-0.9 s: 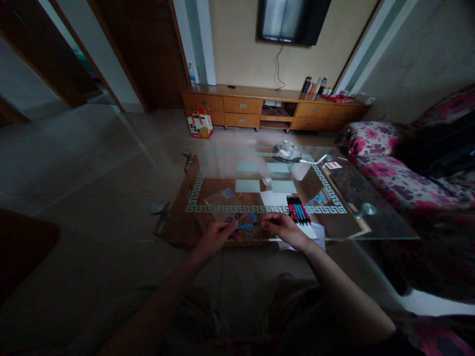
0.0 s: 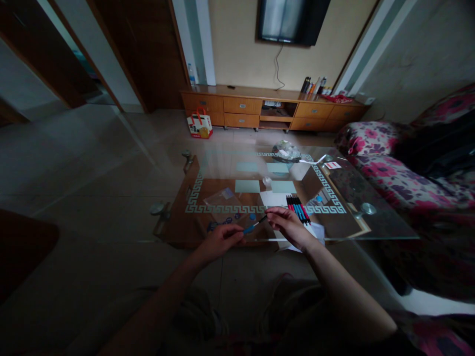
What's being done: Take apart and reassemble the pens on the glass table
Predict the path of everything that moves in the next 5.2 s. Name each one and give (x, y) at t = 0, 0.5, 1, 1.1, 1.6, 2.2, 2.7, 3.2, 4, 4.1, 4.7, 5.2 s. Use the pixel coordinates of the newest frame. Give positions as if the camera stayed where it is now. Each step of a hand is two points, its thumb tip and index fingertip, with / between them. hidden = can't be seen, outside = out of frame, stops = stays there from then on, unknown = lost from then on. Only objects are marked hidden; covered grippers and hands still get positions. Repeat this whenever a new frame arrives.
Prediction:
black pen grip section: (263, 220) (270, 212) (285, 205) (285, 207) (283, 213) stops
right hand: (270, 216)/(267, 212) (276, 209)/(274, 207) (290, 202)/(290, 201) (289, 206)/(289, 203) (287, 213)/(283, 210) (286, 214)/(281, 210) (284, 210)/(283, 201) (268, 226)/(266, 215) (268, 224)/(267, 222) (268, 224)/(267, 222) (268, 224)/(268, 223) (277, 213)/(277, 213)

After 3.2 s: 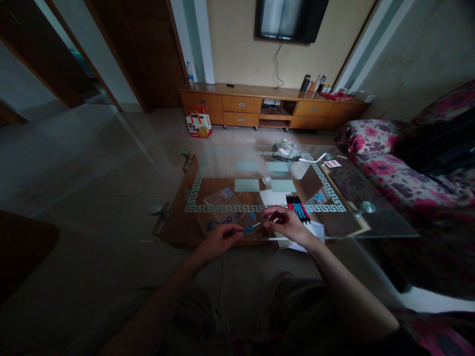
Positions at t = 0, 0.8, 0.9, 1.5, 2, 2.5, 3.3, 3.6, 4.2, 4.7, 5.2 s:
blue pen barrel: (247, 229) (248, 230) (248, 230) (248, 229) (247, 228) (246, 228) (246, 228) (247, 228) (247, 228) (246, 228) (242, 221)
thin white pen refill: (258, 225) (260, 224) (260, 224) (260, 224) (259, 221) (259, 221) (259, 221) (259, 221) (259, 221) (259, 221) (252, 211)
right hand: (267, 225)/(265, 214) (267, 223)/(266, 221) (267, 223)/(266, 221) (267, 223)/(267, 222) (276, 212)/(277, 212) (281, 207)/(282, 202) (286, 204)/(286, 198) (285, 210)/(284, 204) (280, 217)/(277, 212) (280, 216)/(277, 209) (271, 217)/(267, 210)

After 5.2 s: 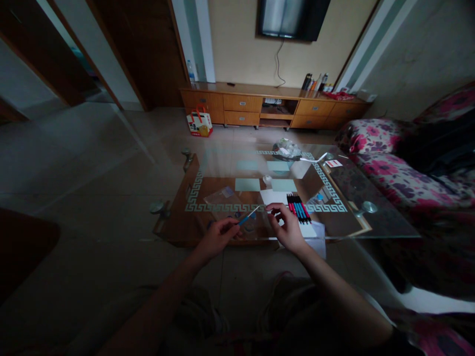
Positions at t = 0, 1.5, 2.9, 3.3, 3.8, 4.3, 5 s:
thin white pen refill: (253, 211) (261, 218) (264, 210) (264, 211) (263, 204) (275, 208) (275, 209)
right hand: (271, 216)/(268, 209) (263, 227)/(263, 204) (265, 222)/(263, 205) (268, 223)/(261, 207) (271, 216)/(271, 214) (282, 212)/(278, 212) (280, 215)/(278, 215)

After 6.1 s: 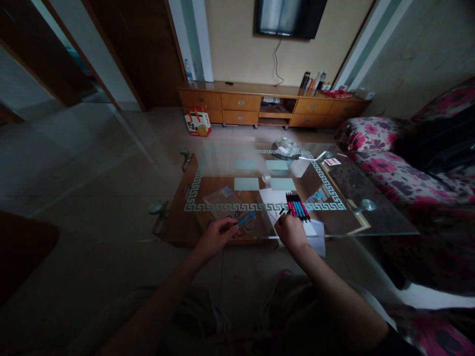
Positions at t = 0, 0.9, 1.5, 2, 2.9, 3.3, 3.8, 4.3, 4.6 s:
thin white pen refill: (275, 213) (275, 213) (275, 211) (265, 213) hidden hidden hidden hidden (261, 213)
left hand: (239, 228)/(240, 225) (239, 228)/(239, 225) (238, 228)/(239, 225) (241, 229)/(241, 226) (238, 225)/(238, 220) (237, 225)/(237, 218) (232, 221)/(232, 215) (244, 236)/(245, 229) (240, 229)/(240, 226)
right hand: (281, 223)/(281, 226) (280, 221)/(282, 223) (279, 219)/(280, 223) (264, 215)/(266, 224) (254, 228)/(252, 226) (254, 228)/(250, 227) (256, 228)/(251, 224) (259, 224)/(256, 219) (264, 215)/(263, 214)

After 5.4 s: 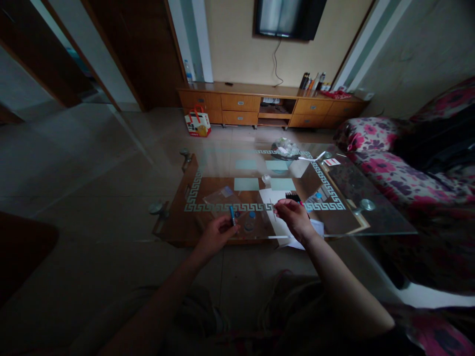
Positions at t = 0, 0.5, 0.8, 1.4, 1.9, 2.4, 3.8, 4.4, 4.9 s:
blue pen barrel: (233, 216) (249, 216) (256, 213) (258, 211) (256, 210) (254, 212) (254, 212) (254, 212) (254, 217)
thin white pen refill: (273, 207) (272, 206) (268, 210) (269, 212) (268, 212) hidden (268, 216) hidden hidden
left hand: (240, 227)/(238, 224) (253, 226)/(252, 222) (259, 222)/(259, 221) (260, 216)/(259, 222) (258, 216)/(255, 219) (251, 225)/(252, 223) unknown
right hand: (278, 205)/(281, 203) (272, 215)/(273, 209) (271, 220)/(268, 215) (271, 218)/(270, 214) (271, 219)/(270, 213) (273, 222)/(273, 216) (262, 238)/(266, 235) (258, 233)/(256, 222) (257, 234)/(252, 224)

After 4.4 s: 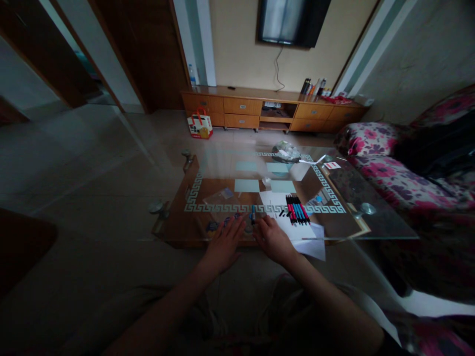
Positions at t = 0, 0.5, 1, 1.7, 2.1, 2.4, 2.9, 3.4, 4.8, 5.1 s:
blue pen barrel: (254, 213) (254, 218) (255, 220) (257, 220) (249, 221) (242, 224) (234, 222) (233, 222) (236, 222) (244, 227)
thin white pen refill: hidden hidden hidden hidden hidden hidden hidden hidden (268, 214) (258, 219)
left hand: (239, 252)/(247, 224) (239, 251)/(247, 224) (243, 254)/(250, 228) (243, 253)/(250, 227) (247, 240)/(249, 224) (247, 234)/(249, 229) (241, 227)/(242, 226) (238, 225)/(241, 225) (240, 226)/(243, 228) (248, 233)/(250, 236)
right hand: (257, 234)/(256, 223) (257, 235)/(252, 225) (257, 236)/(251, 230) (260, 234)/(258, 230) (257, 231)/(257, 223) (251, 235)/(256, 230) (269, 224)/(267, 218) (273, 225)/(268, 217) (271, 218)/(266, 214) (260, 220)/(260, 218)

